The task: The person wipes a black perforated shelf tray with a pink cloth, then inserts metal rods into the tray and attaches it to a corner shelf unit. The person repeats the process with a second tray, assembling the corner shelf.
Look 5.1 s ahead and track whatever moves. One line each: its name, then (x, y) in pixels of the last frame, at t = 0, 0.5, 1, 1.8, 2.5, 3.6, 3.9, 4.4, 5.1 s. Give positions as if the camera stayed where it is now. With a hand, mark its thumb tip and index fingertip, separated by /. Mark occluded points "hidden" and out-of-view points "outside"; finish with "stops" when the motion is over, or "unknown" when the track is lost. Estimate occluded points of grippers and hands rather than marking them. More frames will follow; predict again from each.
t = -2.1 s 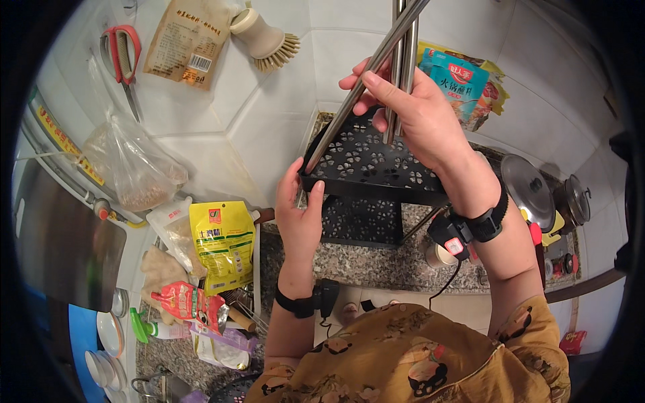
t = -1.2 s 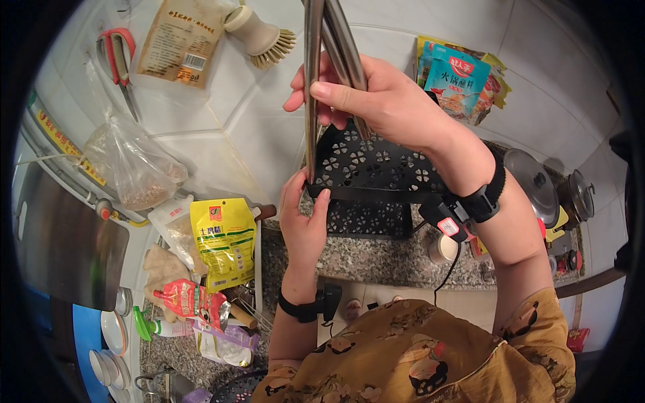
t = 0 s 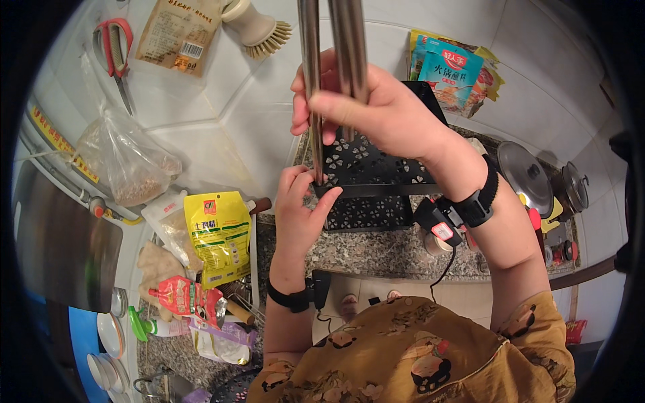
black corner shelf unit: (378, 171) (395, 149) (396, 151) (395, 144) (401, 147) (397, 146) (385, 146) (385, 148) (389, 140)
steel rod: (312, 81) (336, 79) (336, 74) (283, 65) (284, 72) (287, 54) stops
steel rod: (344, 60) (331, 70) (317, 75) (271, 96) (258, 98) (511, 128) (463, 135) (455, 112) (306, 163)
steel rod: (356, 55) (338, 84) (327, 84) (311, 83) (289, 82) (503, 106) (490, 110) (439, 92) (396, 83)
left hand: (338, 191)/(322, 178) (340, 196)/(322, 176) (336, 196)/(321, 172) (332, 193)/(318, 171) (319, 104)/(310, 105) (392, 183)/(378, 154) (414, 212)/(403, 196) (414, 212)/(403, 200) (403, 204)/(404, 181)
right hand: (309, 99)/(293, 90) (319, 154)/(321, 144) (324, 169)/(327, 159) (317, 168)/(315, 160) (312, 171)/(323, 167) (455, 147)/(445, 157) (438, 149)/(429, 167) (421, 165)/(417, 168) (399, 184)/(406, 175)

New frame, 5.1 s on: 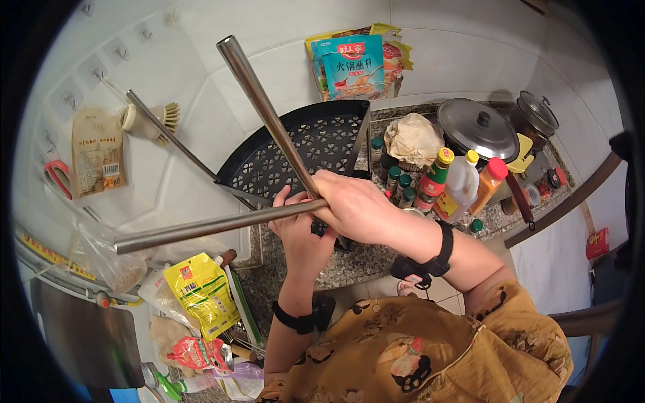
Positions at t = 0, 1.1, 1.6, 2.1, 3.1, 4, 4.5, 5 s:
black corner shelf unit: (297, 166) (308, 161) (313, 161) (313, 159) (313, 158) (309, 158) (306, 167) (296, 159)
steel rod: (222, 224) (195, 146) (195, 146) (195, 146) (195, 146) (195, 146) (196, 146) (268, 121)
steel rod: (270, 119) (447, 90) (447, 92) (393, 76) (388, 68) (380, 75) (377, 62) (319, 51)
left hand: (335, 218)/(324, 198) (335, 188)/(336, 166) (332, 187)/(338, 166) (330, 189)/(338, 167) (332, 188)/(338, 168) (329, 192)/(336, 167) (255, 200)/(231, 180) (307, 196)/(282, 170)
right hand: (310, 208)/(316, 196) (380, 124)/(386, 134) (386, 133)/(390, 143) (374, 144)/(383, 143) (379, 69)/(377, 72) (351, 21)/(374, 57) (353, 23)/(357, 44) outside

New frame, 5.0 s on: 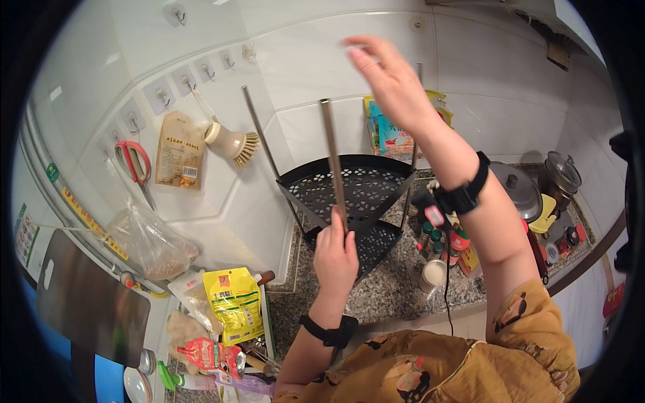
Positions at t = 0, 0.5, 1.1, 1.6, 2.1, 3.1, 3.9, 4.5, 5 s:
black corner shelf unit: (348, 201) (333, 205) (340, 207) (336, 200) (340, 202) (351, 202) (343, 206) (341, 215) (343, 206)
steel rod: (261, 133) (261, 133) (255, 141) (253, 152) (260, 155) (264, 160) (268, 190) stops
steel rod: (335, 166) (344, 154) (353, 152) (379, 148) (384, 160) (394, 148) (381, 131) (375, 137) (395, 136)
left hand: (352, 234)/(335, 209) (364, 235)/(351, 206) (255, 147)/(261, 155) (251, 160)/(260, 176) (253, 159)/(262, 175) (265, 166)/(271, 182) (301, 275)/(277, 254) outside outside
right hand: (347, 58)/(349, 42) (292, 70)/(310, 102) (303, 61)/(339, 86) (346, 41)/(378, 71) (361, 61)/(370, 92) (373, 57)/(378, 85) (385, 200)/(386, 189) (374, 179)/(373, 172) (385, 166)/(381, 157)

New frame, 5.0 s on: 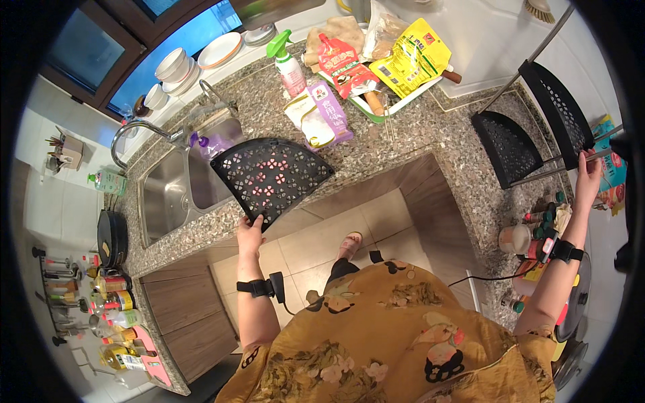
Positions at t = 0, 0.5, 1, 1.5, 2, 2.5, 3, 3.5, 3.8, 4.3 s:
steel rod: (605, 152) (615, 141) (602, 142) (605, 151) (619, 172) stops
black perforated tray: (268, 177) (240, 174) (265, 162) (328, 162) (428, 143) (520, 182) (486, 205) (460, 222) stops
left hand: (259, 217)/(248, 216) (224, 222)/(227, 222) (234, 213)/(234, 207) (274, 211)/(276, 198) (357, 183)/(357, 161) (415, 191)/(416, 166) (389, 212)/(389, 197) (385, 228)/(384, 221) (387, 226)/(386, 219) (391, 225)/(390, 217)
right hand: (582, 151)/(585, 146) (575, 149)/(582, 148) (569, 146)/(573, 147) (567, 152)/(580, 146) (562, 200)/(584, 180) (525, 269)/(561, 233) (500, 273)/(517, 245) (475, 277)/(486, 253) stops

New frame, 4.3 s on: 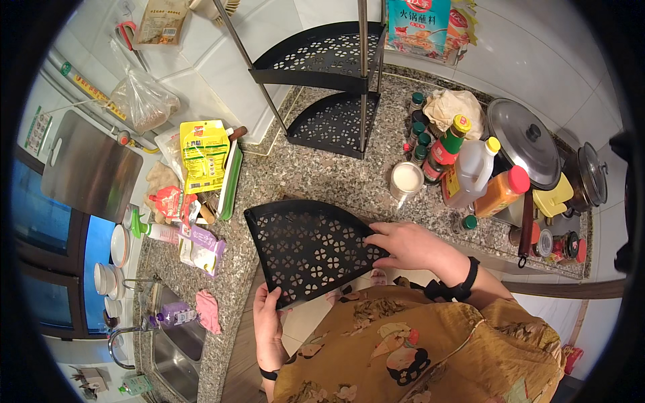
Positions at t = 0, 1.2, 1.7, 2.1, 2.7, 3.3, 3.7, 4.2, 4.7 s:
black perforated tray: (308, 248) (308, 246) (295, 253) (294, 259) (289, 227) (294, 219) (296, 220) (309, 225) (311, 231)
left hand: (277, 287)/(276, 281) (277, 288)/(277, 280) (271, 299)/(270, 287) (272, 304)/(270, 292) (271, 289)/(261, 266) (274, 286)/(262, 259) (274, 289)/(263, 262) (279, 288)/(274, 265) (285, 284)/(284, 268)
right hand: (378, 264)/(370, 240) (376, 262)/(369, 238) (367, 267)/(359, 244) (365, 268)/(354, 246) (381, 252)/(372, 222) (393, 248)/(385, 216) (392, 250)/(385, 215) (394, 252)/(388, 217) (385, 238)/(380, 207)

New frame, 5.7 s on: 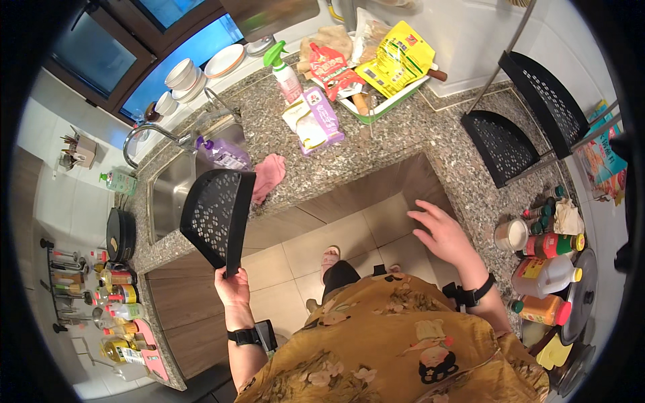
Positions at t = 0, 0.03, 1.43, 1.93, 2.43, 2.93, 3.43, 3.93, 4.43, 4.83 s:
black perforated tray: (219, 217) (218, 218) (274, 185) (278, 177) (271, 174) stops
left hand: (224, 265)/(227, 263) (222, 266)/(225, 264) (239, 215)/(243, 204) (252, 201)/(246, 197) (360, 198)/(363, 181) (473, 184)/(479, 163) (474, 176)/(478, 170) (472, 180)/(475, 174) stops
right hand: (419, 233)/(415, 215) (410, 232)/(405, 214) (311, 165)/(307, 155) (517, 190)/(527, 180) (537, 153)/(544, 152) (498, 142)/(497, 151) (489, 138)/(477, 154) (493, 143)/(480, 161) stops

